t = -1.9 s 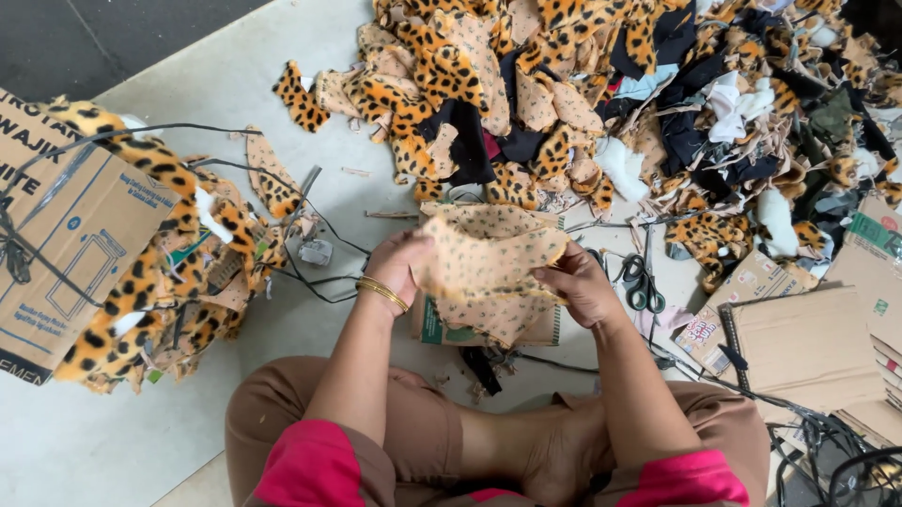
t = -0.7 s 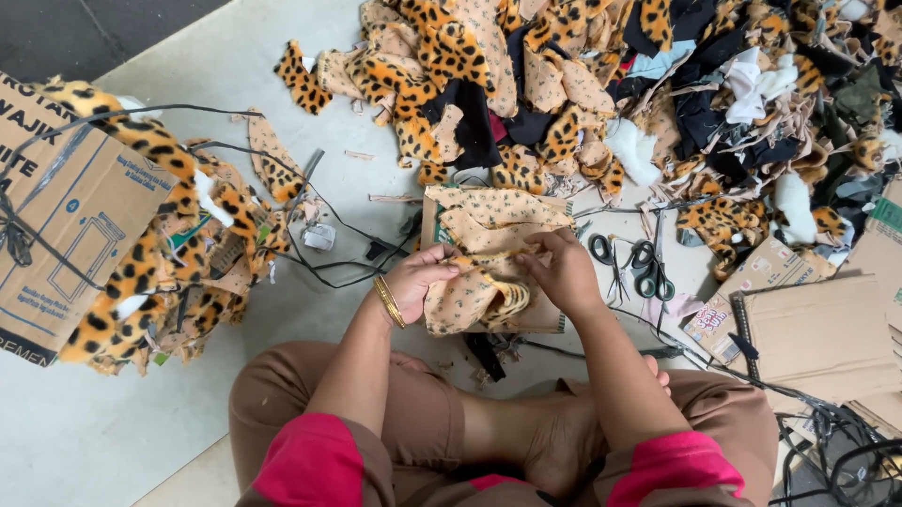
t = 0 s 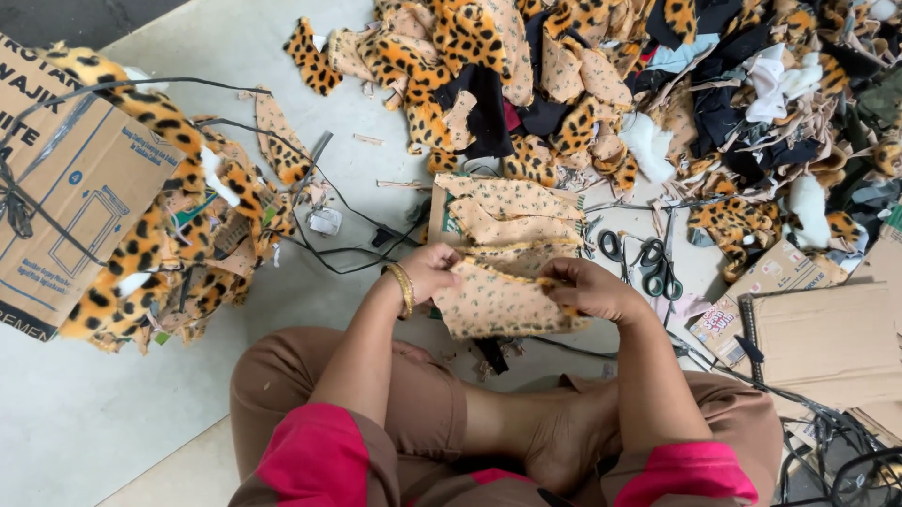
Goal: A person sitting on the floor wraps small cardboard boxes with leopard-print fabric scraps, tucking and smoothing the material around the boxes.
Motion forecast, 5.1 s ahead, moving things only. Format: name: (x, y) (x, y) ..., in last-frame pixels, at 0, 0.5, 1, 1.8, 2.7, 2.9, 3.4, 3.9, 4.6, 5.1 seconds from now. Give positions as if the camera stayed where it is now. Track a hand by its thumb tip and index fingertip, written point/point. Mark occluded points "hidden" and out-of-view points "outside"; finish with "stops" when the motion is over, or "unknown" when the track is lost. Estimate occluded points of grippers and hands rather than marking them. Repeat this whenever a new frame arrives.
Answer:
tan-backed leopard fabric strip: (510, 228) (510, 228) (510, 228) (502, 225) (499, 216) (500, 215) (499, 218) (506, 207) stops
left hand: (459, 279)/(459, 262) (460, 270)/(449, 261) (461, 258)/(455, 256) (461, 234)/(451, 218) (475, 213)/(471, 203) (468, 213)/(459, 203) (477, 244)/(462, 222) (460, 226)/(457, 221) (457, 259)/(449, 251) (458, 265)/(455, 255)
right hand: (554, 298)/(537, 290) (546, 263)/(547, 251) (549, 253)/(549, 249) (551, 238)/(555, 228) (540, 226)/(531, 213) (541, 227)/(541, 217) (545, 242)/(542, 232) (555, 234)/(554, 228) (551, 273)/(553, 269) (559, 293)/(553, 287)

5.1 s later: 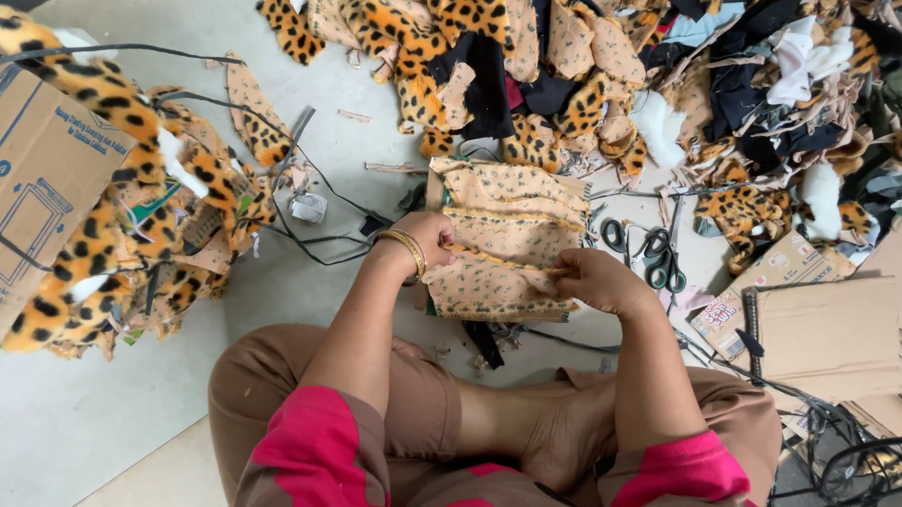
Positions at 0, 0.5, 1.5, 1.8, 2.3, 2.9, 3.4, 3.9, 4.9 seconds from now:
tapered tan-backed leopard scrap: hidden hidden hidden hidden (560, 160) (518, 149) (451, 242) (456, 239) hidden
left hand: (453, 260)/(449, 248) (477, 254)/(482, 198) (475, 258)/(479, 203) (475, 259)/(481, 202) (475, 253)/(484, 205) (443, 160)/(474, 194) (442, 200)/(442, 186) (437, 194)/(421, 169) (491, 231)/(495, 196)
right hand: (559, 292)/(553, 284) (539, 259)/(556, 207) (532, 208)/(536, 192) (544, 194)/(550, 174) (531, 165)/(531, 174) (532, 175)/(530, 169) (456, 293)/(452, 306) (467, 280)/(457, 277) (508, 235)/(518, 199)

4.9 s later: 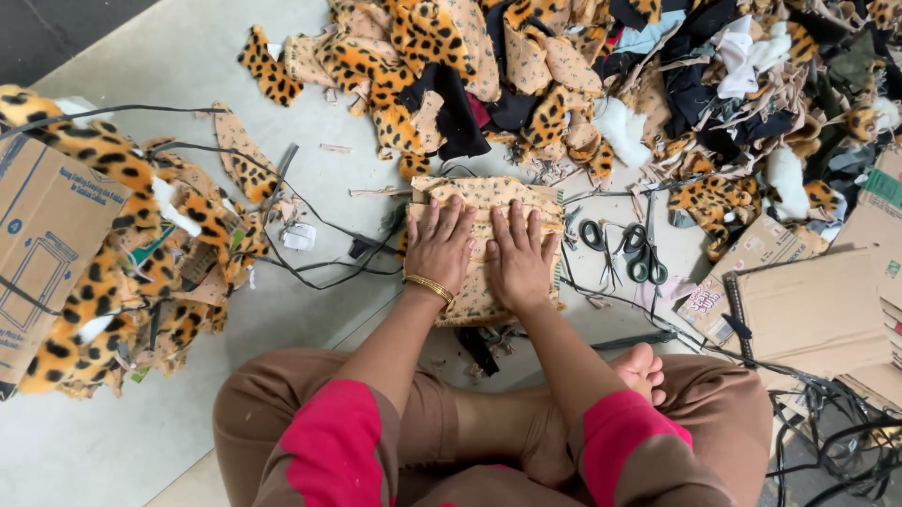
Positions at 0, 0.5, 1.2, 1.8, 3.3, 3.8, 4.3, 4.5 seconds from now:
left hand: (472, 241)/(473, 207) (473, 242)/(473, 209) (476, 243)/(477, 209) (474, 241)/(475, 208) (466, 237)/(475, 201) (465, 222)/(475, 188) (473, 218)/(481, 175) (472, 206)/(468, 154)
right hand: (488, 242)/(494, 208) (531, 234)/(568, 225) (532, 251)/(562, 219) (528, 234)/(556, 209) (471, 234)/(481, 200) (471, 220)/(480, 187) (477, 216)/(489, 184) (478, 197)/(492, 165)

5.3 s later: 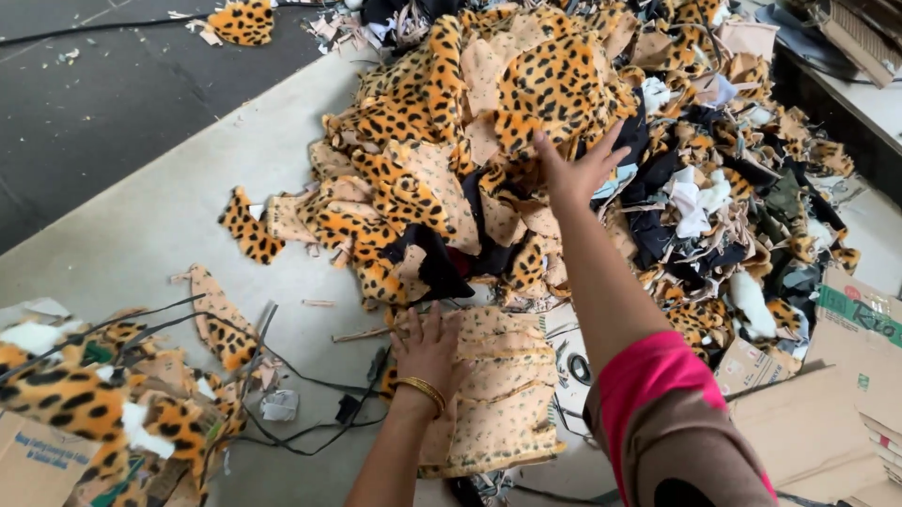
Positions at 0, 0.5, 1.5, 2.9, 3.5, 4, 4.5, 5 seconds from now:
bunch of leopard-print fabric: (552, 93) (512, 105) (419, 150) (420, 183) stops
crumpled leopard fabric scrap: hidden hidden hidden (501, 141) (559, 138) (507, 171) stops
small leopard fabric scrap: hidden hidden hidden hidden hidden hidden (525, 199) (546, 225)
left hand: (473, 362)/(457, 316) (474, 348)/(454, 300) (468, 339)/(439, 286) (467, 342)/(445, 289) (452, 323)/(439, 288) (447, 320)/(437, 290) stops
right hand: (535, 131)/(619, 122) (495, 163)/(514, 137) (399, 225)/(419, 173) (513, 171)/(511, 162) (602, 110)/(598, 113) (547, 158)/(540, 145) (507, 197)/(530, 157) (569, 205)/(570, 190)

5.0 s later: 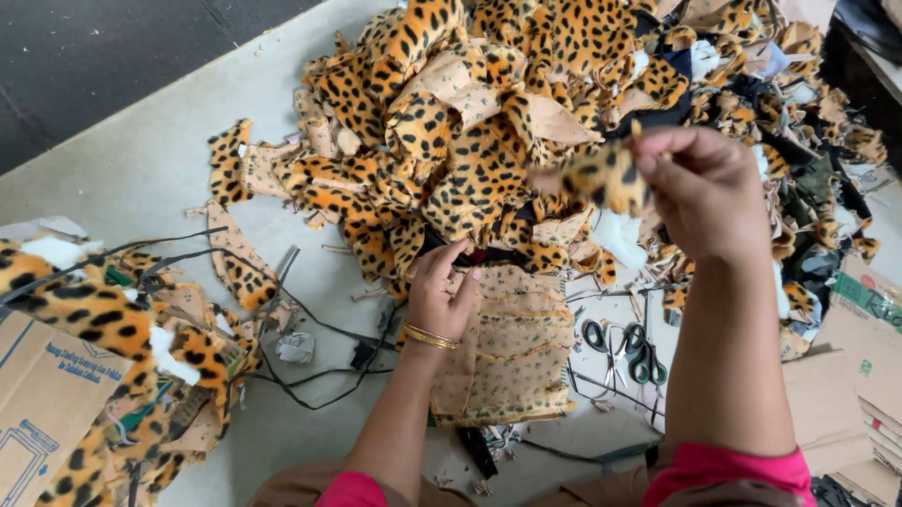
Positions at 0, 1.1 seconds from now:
small leopard fabric scrap: (599, 177) (506, 354)
left hand: (476, 268)/(466, 238) (486, 360)/(498, 309)
right hand: (627, 158)/(632, 140) (554, 265)/(550, 251)

